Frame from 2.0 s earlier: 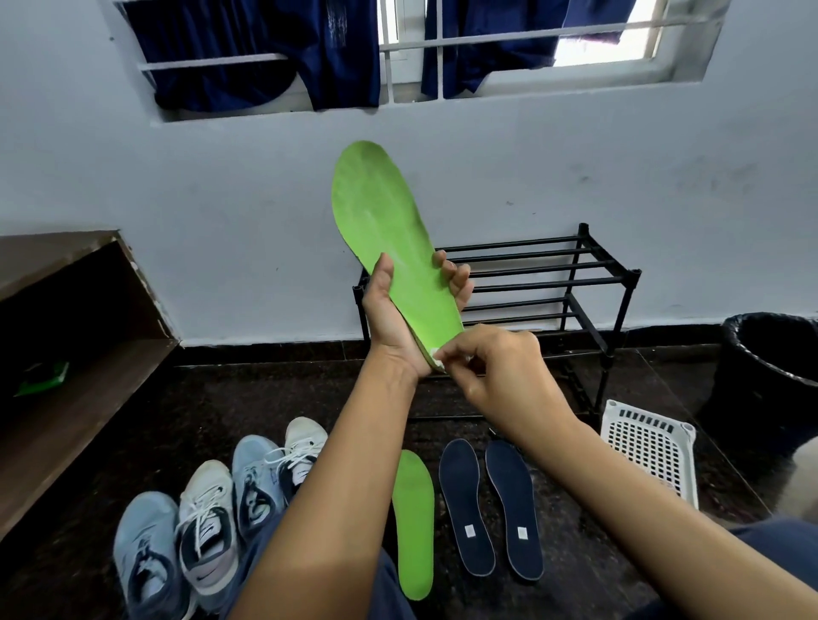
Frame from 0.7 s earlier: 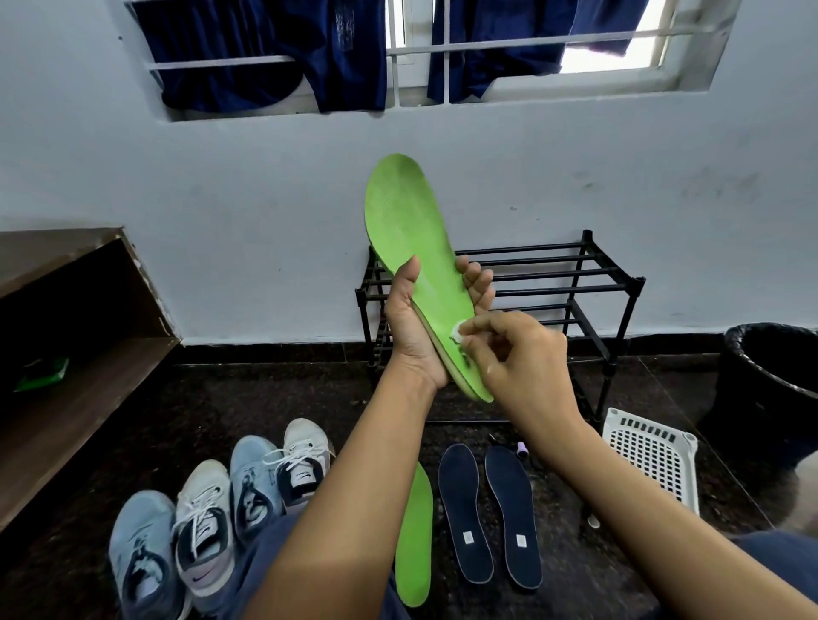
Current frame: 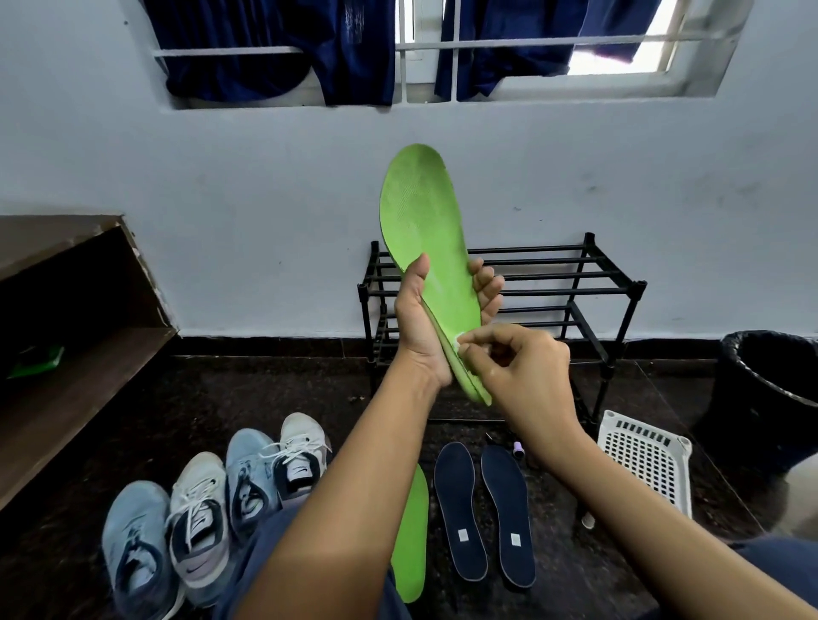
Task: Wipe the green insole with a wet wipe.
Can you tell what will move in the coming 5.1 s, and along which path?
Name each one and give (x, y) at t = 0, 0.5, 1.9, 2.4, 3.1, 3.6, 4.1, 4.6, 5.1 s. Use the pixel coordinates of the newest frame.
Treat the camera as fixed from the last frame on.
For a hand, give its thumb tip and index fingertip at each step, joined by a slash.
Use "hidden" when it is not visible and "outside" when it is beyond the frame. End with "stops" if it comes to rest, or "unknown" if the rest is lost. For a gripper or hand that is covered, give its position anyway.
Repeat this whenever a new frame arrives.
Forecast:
green insole: (438, 266) (441, 275) (437, 270) (445, 268) (445, 273) (445, 271) (422, 270) (457, 270) (456, 274)
small white wet wipe: (461, 344) (464, 339) (458, 328) (462, 332) (463, 326) (461, 331) (443, 359) (471, 327) (469, 329)
left hand: (438, 254)/(487, 268) (446, 264)/(488, 280) (439, 256)/(484, 270) (446, 257)/(488, 270) (451, 260)/(490, 274) (448, 259)/(484, 272) (418, 252)/(468, 262) (463, 259)/(506, 274) (478, 266)/(507, 278)
right hand: (462, 345)/(457, 341) (466, 342)/(460, 337) (464, 329)/(456, 324) (465, 333)/(459, 329) (469, 328)/(464, 323) (461, 332)/(458, 329) (439, 359)/(439, 359) (480, 329)/(473, 325) (476, 328)/(473, 323)

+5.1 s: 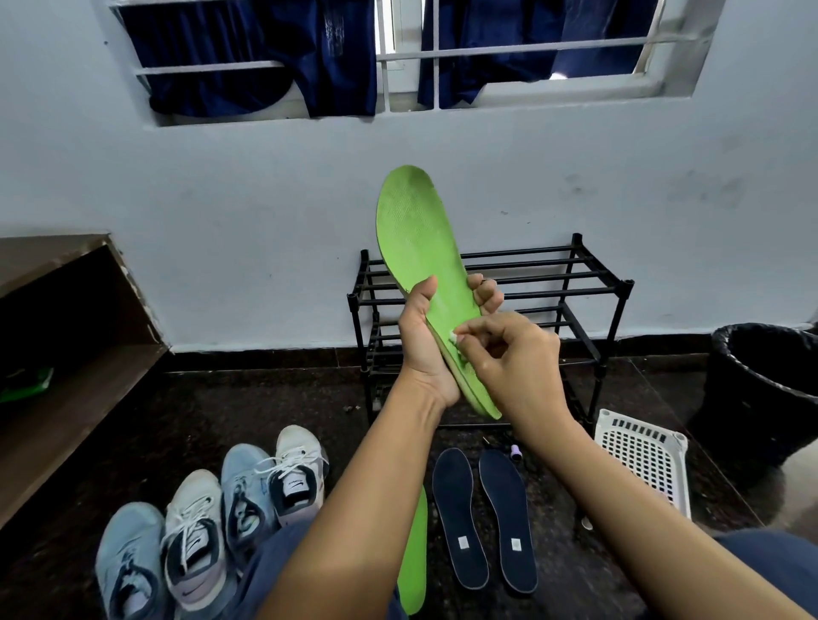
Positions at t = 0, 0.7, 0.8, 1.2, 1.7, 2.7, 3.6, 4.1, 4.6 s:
green insole: (438, 284) (441, 280) (446, 284) (425, 283) (454, 295) (429, 296) (403, 288) (450, 301) (387, 296)
small white wet wipe: (455, 337) (455, 341) (464, 328) (443, 352) (466, 322) (436, 349) (426, 373) (447, 349) (417, 400)
left hand: (460, 275)/(490, 285) (463, 278)/(493, 283) (469, 278)/(501, 287) (432, 269)/(477, 279) (459, 285)/(500, 299) (429, 277)/(477, 283) (407, 268)/(453, 268) (448, 285)/(493, 298) (379, 274)/(426, 275)
right hand: (462, 337)/(458, 332) (458, 341)/(452, 334) (475, 329)/(470, 324) (445, 351)/(439, 349) (476, 325)/(470, 319) (441, 351)/(431, 348) (428, 373)/(423, 375) (454, 350)/(446, 343) (425, 400)/(416, 401)

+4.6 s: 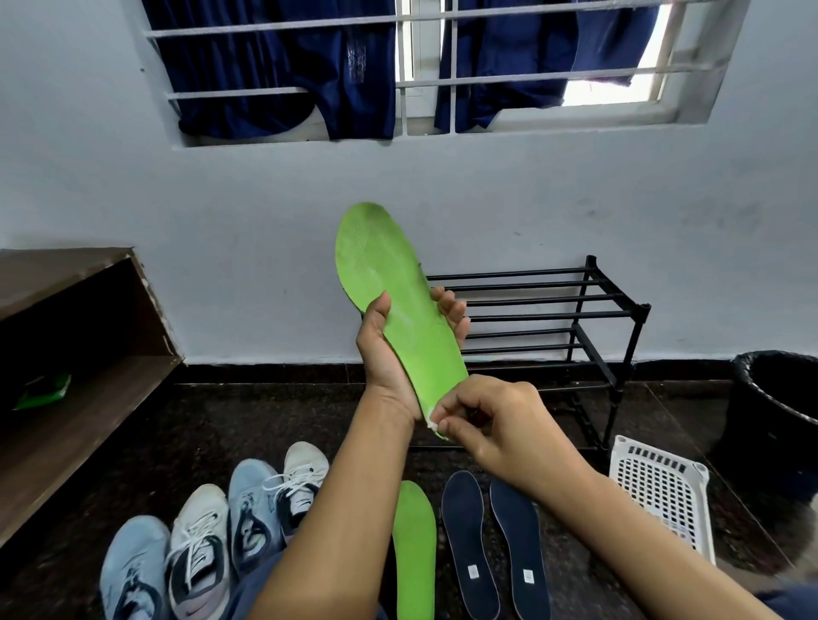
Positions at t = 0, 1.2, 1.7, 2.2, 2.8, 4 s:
green insole: (405, 317) (436, 330) (449, 336) (472, 334) (470, 331) (441, 326)
small white wet wipe: (433, 423) (445, 392) (440, 373) (454, 359) (452, 361) (447, 377)
left hand: (398, 295)/(444, 296) (427, 286)/(474, 290) (453, 298)/(497, 305) (463, 305)/(508, 314) (465, 300)/(509, 316) (447, 290)/(484, 296)
right hand: (442, 423)/(433, 424) (463, 390)/(449, 384) (452, 382)/(442, 370) (468, 364)/(455, 353) (465, 364)/(455, 352) (456, 381)/(446, 371)

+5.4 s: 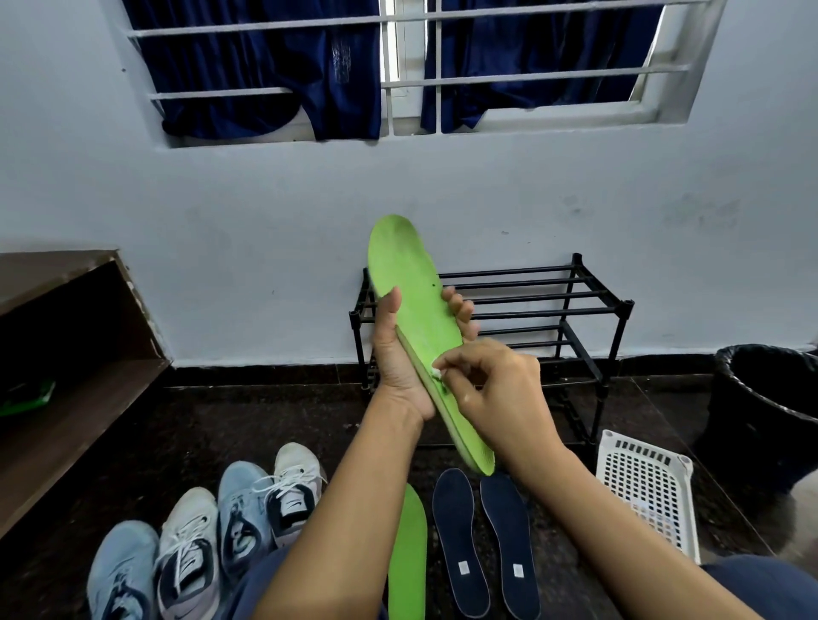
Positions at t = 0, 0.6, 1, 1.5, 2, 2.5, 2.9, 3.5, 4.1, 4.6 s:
green insole: (428, 337) (430, 345) (450, 356) (453, 351) (440, 351) (469, 354) (441, 347) (432, 344) (432, 348) (461, 355)
small white wet wipe: (437, 371) (438, 378) (455, 372) (460, 375) (441, 381) (480, 343) (436, 373) (425, 370) (420, 377) (452, 345)
left hand: (417, 288)/(464, 292) (415, 292)/(465, 303) (441, 302)/(489, 322) (441, 302)/(493, 319) (432, 298)/(483, 305) (473, 312)/(520, 319) (435, 300)/(486, 301) (431, 293)/(472, 303) (426, 299)/(473, 310) (467, 307)/(504, 321)
right hand: (450, 373)/(436, 368) (451, 383)/(437, 374) (463, 377)/(451, 368) (471, 377)/(461, 370) (454, 383)/(437, 373) (490, 351)/(481, 343) (452, 378)/(432, 370) (441, 376)/(422, 367) (434, 382)/(419, 373) (468, 353)/(455, 340)

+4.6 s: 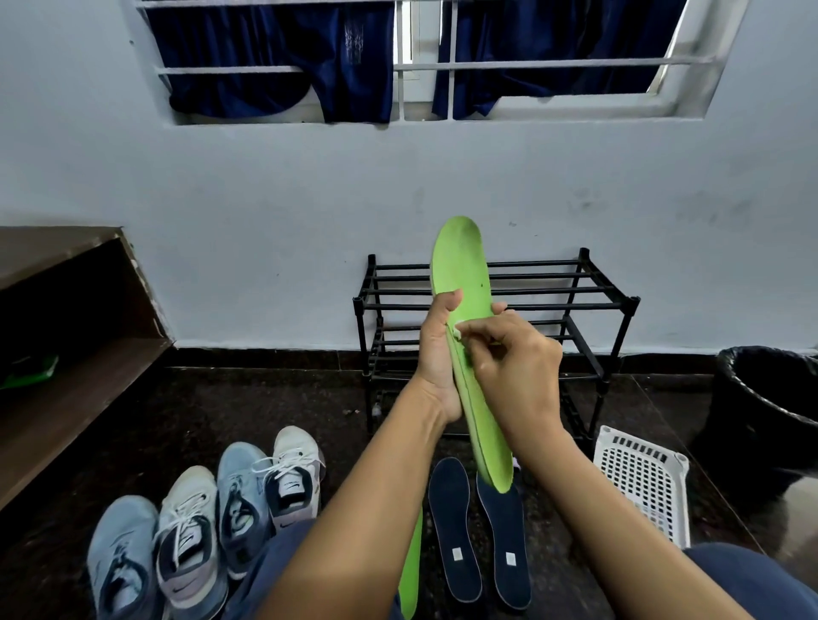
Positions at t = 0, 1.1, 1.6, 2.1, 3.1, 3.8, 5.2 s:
green insole: (467, 343) (439, 334) (470, 341) (438, 331) (427, 322) (434, 328) (452, 330)
small white wet wipe: (458, 332) (435, 368) (476, 331) (436, 363) (425, 361) (424, 364) (458, 351)
left hand: (475, 294)/(512, 311) (432, 283)/(481, 288) (485, 299)/(515, 307) (428, 281)/(483, 288) (413, 268)/(468, 274) (428, 277)/(477, 280) (440, 272)/(498, 281)
right hand: (473, 341)/(461, 328) (445, 374)/(431, 364) (486, 335)/(477, 326) (449, 369)/(433, 359) (435, 362)/(418, 358) (440, 370)/(423, 361) (462, 345)/(456, 336)

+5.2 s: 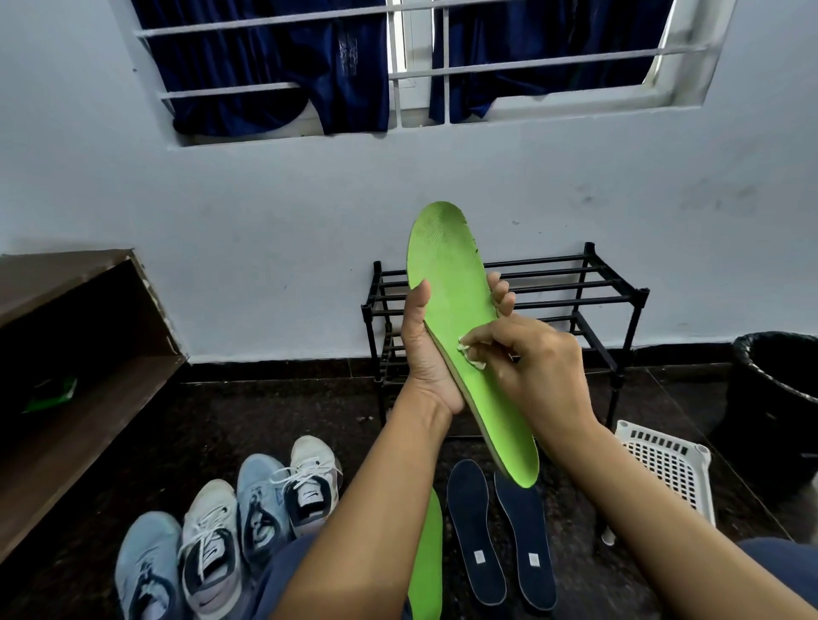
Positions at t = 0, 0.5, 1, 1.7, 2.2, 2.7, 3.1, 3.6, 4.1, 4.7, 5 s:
green insole: (463, 332) (457, 336) (482, 337) (463, 341) (463, 353) (472, 350) (466, 356) (468, 348) (445, 341) (472, 356) (450, 369)
small white wet wipe: (469, 353) (450, 373) (472, 345) (452, 371) (437, 346) (448, 343) (445, 347) (456, 345) (433, 361) (457, 341) (437, 369)
left hand: (448, 275)/(506, 281) (444, 276)/(501, 285) (491, 287)/(532, 298) (448, 273)/(507, 291) (450, 275)/(508, 297) (462, 276)/(512, 297) (451, 280)/(508, 296) (453, 274)/(506, 282) (407, 271)/(475, 273) (452, 273)/(505, 291) (429, 276)/(482, 280)
right hand: (473, 347)/(466, 338) (453, 369)/(444, 358) (483, 336)/(472, 323) (452, 375)/(448, 358) (442, 351)/(436, 338) (452, 349)/(443, 332) (449, 350)/(441, 337) (464, 351)/(455, 337) (439, 364)/(430, 352) (464, 346)/(453, 334) (437, 371)/(430, 359)

